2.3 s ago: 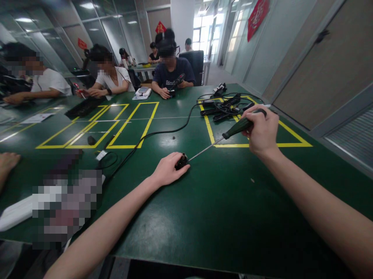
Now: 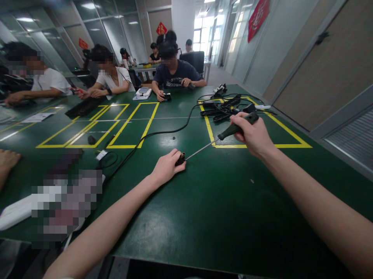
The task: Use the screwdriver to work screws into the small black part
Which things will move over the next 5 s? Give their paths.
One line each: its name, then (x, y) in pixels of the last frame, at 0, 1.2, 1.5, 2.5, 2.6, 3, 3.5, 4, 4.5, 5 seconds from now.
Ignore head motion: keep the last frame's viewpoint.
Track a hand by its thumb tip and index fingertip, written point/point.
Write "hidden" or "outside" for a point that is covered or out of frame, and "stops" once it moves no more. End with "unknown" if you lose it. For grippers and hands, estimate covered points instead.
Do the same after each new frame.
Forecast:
right hand: (226, 118)/(233, 126) (235, 117)/(237, 123) (230, 119)/(232, 124) (222, 122)/(230, 124) (222, 120)/(229, 125) (223, 123)/(227, 128) (224, 123)/(226, 128) (223, 122)/(225, 128) (222, 120)/(225, 130) (226, 121)/(227, 125)

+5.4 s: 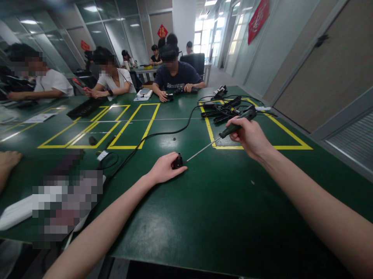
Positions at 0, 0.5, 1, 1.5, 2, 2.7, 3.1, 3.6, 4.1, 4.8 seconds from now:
left hand: (186, 168)/(177, 167) (186, 167)/(179, 167) (184, 167)/(181, 165) (178, 167)/(179, 165) stops
right hand: (228, 122)/(229, 127) (229, 123)/(229, 126) (225, 125)/(225, 128) (219, 128)/(222, 132) (220, 129)/(224, 132) (223, 128)/(225, 131) (221, 126)/(224, 132) stops

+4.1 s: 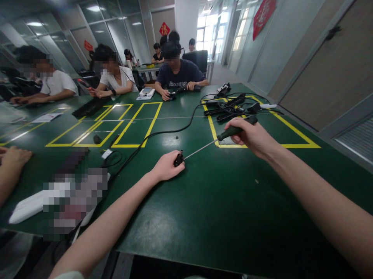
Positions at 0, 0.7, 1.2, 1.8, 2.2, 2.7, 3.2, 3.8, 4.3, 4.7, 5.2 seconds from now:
green-handled screwdriver: (223, 136) (223, 136) (223, 137) (222, 135) (222, 134) (232, 132) (227, 132) (222, 135) (220, 136) stops
right hand: (224, 123)/(226, 130) (224, 122)/(227, 130) (222, 123)/(227, 131) (222, 126)/(226, 130) (223, 128)/(226, 129) (236, 115)/(240, 124) (232, 119)/(235, 125) (223, 127)/(227, 129) (220, 130)/(224, 131) (221, 128)/(224, 132) (221, 133)/(224, 134)

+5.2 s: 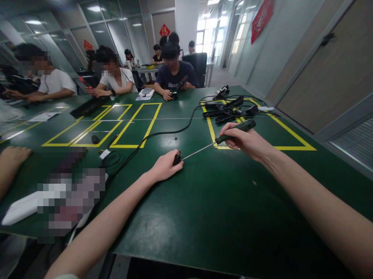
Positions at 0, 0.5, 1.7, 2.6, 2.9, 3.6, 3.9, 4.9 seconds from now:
green-handled screwdriver: (221, 139) (221, 138) (220, 138) (220, 136) (219, 136) (220, 137) (219, 136) (228, 133)
right hand: (220, 134)/(222, 136) (221, 123)/(221, 136) (222, 132)/(224, 132) (220, 125)/(221, 131) (221, 127)/(222, 132) (219, 127)/(223, 132) (219, 129)/(225, 131) (231, 125)/(230, 126)

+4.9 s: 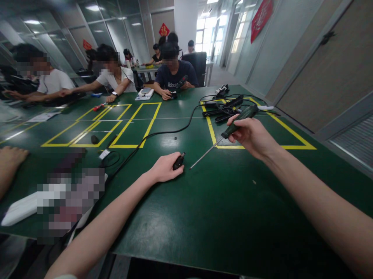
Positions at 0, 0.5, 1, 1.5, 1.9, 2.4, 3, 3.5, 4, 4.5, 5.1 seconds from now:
green-handled screwdriver: (227, 133) (220, 134) (220, 134) (220, 137) (218, 137) (219, 138) (228, 131) (228, 133) (231, 132) stops
small black part: (179, 161) (177, 161) (177, 161) (177, 161) (176, 161) (176, 161) (175, 159) (133, 140) (127, 142) stops
left hand: (181, 167)/(178, 165) (183, 168)/(179, 161) (180, 166)/(178, 163) (179, 165)/(177, 163) (178, 165)/(177, 163) (178, 165)/(176, 163) (177, 164)/(174, 164) (140, 139)/(133, 139) (135, 143)/(118, 133) (130, 146)/(120, 137) (130, 146)/(122, 138)
right hand: (230, 125)/(229, 125) (222, 129)/(222, 128) (222, 129)/(221, 128) (218, 127)/(221, 133) (223, 122)/(221, 131) (218, 128)/(223, 133) (233, 112)/(234, 125) (233, 112)/(234, 126) (236, 110)/(235, 124) (240, 108)/(239, 123) (240, 107)/(238, 123)

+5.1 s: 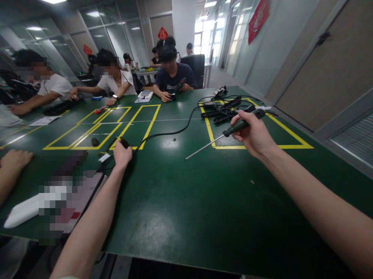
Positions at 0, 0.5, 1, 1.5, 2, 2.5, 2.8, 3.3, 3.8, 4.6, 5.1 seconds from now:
green-handled screwdriver: (228, 132) (229, 132) (231, 132) (227, 135) (225, 135) (225, 135) (224, 136) (225, 138) (224, 138) (224, 140) hidden
small black part: (125, 144) (139, 140) (179, 161) stops
left hand: (130, 148)/(122, 140) (147, 143)/(143, 139) (189, 170)/(184, 162) (188, 171)/(185, 167) (188, 170)/(181, 168) (188, 170)/(182, 168) (187, 169)/(182, 167) (189, 168)/(181, 168) stops
right hand: (235, 109)/(234, 124) (234, 110)/(234, 124) (235, 110)/(236, 124) (230, 115)/(231, 127) (228, 114)/(230, 128) (224, 118)/(228, 129) (222, 128)/(227, 132) (222, 129)/(226, 132) (219, 130)/(225, 136) (220, 130)/(224, 137) unknown

